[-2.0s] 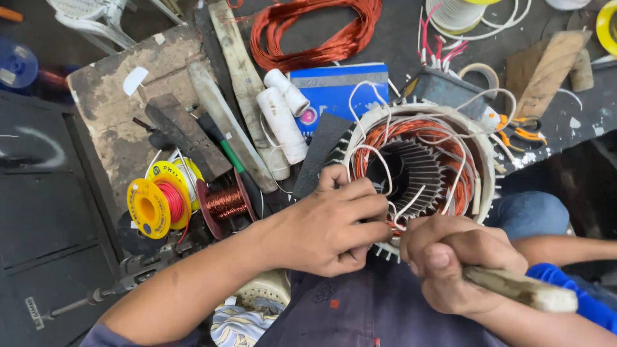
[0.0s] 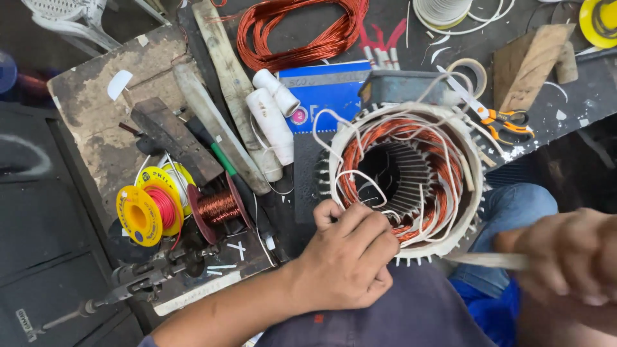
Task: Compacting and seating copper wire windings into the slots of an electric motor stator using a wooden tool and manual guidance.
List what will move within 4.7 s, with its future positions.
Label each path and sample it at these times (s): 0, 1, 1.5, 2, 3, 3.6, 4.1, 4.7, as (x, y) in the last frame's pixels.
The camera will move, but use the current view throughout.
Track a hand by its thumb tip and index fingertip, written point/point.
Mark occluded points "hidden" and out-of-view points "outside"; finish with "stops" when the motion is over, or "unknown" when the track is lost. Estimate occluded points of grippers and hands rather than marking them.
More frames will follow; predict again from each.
electric motor stator with copper windings: (405, 181) (404, 180) (405, 178) (407, 174) (398, 187) (399, 179) stops
flat tapered wooden tool: (525, 262) (597, 234) (546, 225) (494, 257) (529, 277) (561, 214) (516, 158) (531, 206)
left hand: (373, 257)/(379, 252) (370, 250)/(372, 264) (376, 246)/(374, 255) (370, 221)/(380, 207) (366, 241)/(372, 227) (376, 243)/(387, 234) (365, 233)/(369, 231) (364, 237)/(362, 237)
right hand: (613, 284)/(606, 298) (547, 231)/(542, 246) (499, 226)/(508, 238) (448, 236)/(454, 251) (613, 302)/(603, 315) (558, 202)/(547, 220) (492, 151)/(499, 179) (505, 188)/(501, 215)

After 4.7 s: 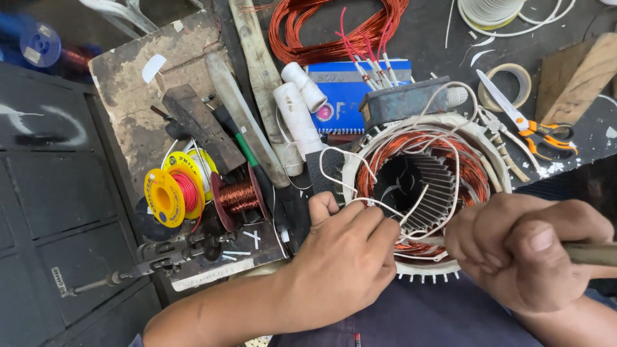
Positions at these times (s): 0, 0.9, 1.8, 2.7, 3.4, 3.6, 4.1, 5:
flat tapered wooden tool: (569, 253) (540, 257) (599, 229) (525, 218) (534, 242) (530, 212) (555, 178) (520, 166)
left hand: (381, 252)/(379, 252) (384, 249)/(388, 257) (385, 243)/(406, 239) (386, 250)/(392, 263) (393, 249)/(398, 260) (379, 251)/(385, 269) (380, 253)/(390, 256) (372, 245)/(386, 251)
right hand: (542, 232)/(533, 254) outside/(608, 292) (575, 234)/(563, 249) (477, 227)/(486, 237) (496, 232)/(501, 245) (485, 206)/(490, 226) (517, 178)/(519, 203) (483, 176)/(491, 193)

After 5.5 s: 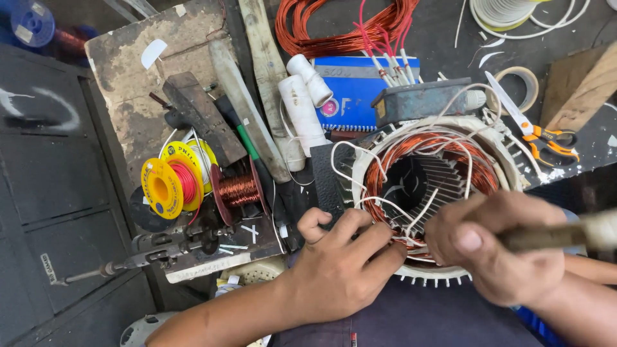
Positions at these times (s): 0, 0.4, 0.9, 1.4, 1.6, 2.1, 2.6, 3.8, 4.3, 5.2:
flat tapered wooden tool: (516, 239) (541, 311) (559, 251) (529, 312) (520, 336) (527, 279) (506, 313) (467, 320) (537, 266) (545, 224)
left hand: (386, 242)/(392, 250) (386, 247)/(381, 245) (384, 254)/(381, 239) (381, 252)/(378, 251) (386, 255)/(376, 253) (395, 264)/(380, 249) (398, 262)/(378, 243) (374, 251)/(381, 241) (383, 242)/(382, 246) (378, 248)/(385, 246)
right hand: (465, 241)/(477, 250) (501, 306)/(495, 317) (536, 237)/(526, 264) (479, 291)/(470, 303) (472, 308)/(459, 310) (491, 253)/(491, 279) (457, 282)/(451, 294) (422, 294)/(429, 295) (574, 257)/(536, 279) (504, 200)/(514, 220)

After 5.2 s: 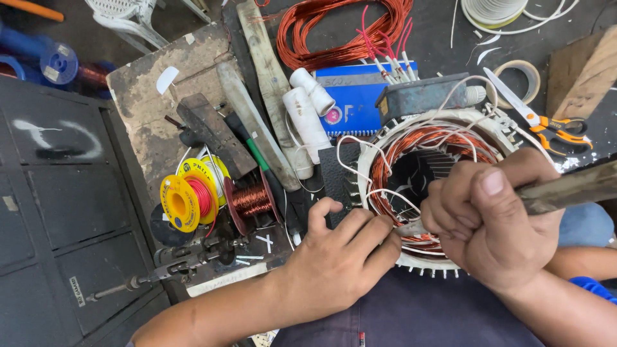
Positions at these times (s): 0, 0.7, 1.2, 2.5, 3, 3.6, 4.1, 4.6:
electric motor stator with copper windings: (439, 185) (440, 182) (433, 181) (432, 196) (435, 200) (441, 193) (436, 186) (437, 185)
flat tapered wooden tool: (530, 200) (529, 232) (460, 192) outside outside outside (571, 275) (525, 272)
left hand: (382, 241)/(389, 239) (394, 254)/(383, 230) (389, 262)/(372, 221) (439, 279)/(435, 268) (465, 273)/(480, 260) (431, 263)/(439, 268) (426, 264)/(410, 259) (432, 279)/(390, 247)
right hand: (489, 181)/(503, 200) (479, 230)/(490, 243) (408, 172)/(431, 192) outside outside outside (541, 284)/(541, 283) (469, 266)/(471, 279)

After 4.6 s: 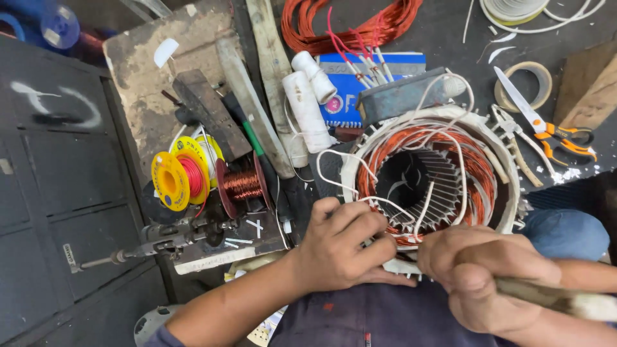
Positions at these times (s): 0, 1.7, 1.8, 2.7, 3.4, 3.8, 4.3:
electric motor stator with copper windings: (431, 188) (424, 193) (423, 196) (425, 224) (421, 209) (425, 211) (426, 214)
flat tapered wooden tool: (511, 287) (576, 323) (586, 328) outside outside (510, 283) (543, 304)
left hand: (416, 284)/(377, 248) (432, 297)/(372, 266) (437, 317)/(376, 281) (427, 305)/(438, 273) (381, 277)/(404, 287) (392, 278)/(420, 272) (364, 285)/(387, 276)
right hand: (454, 277)/(455, 289) outside unknown

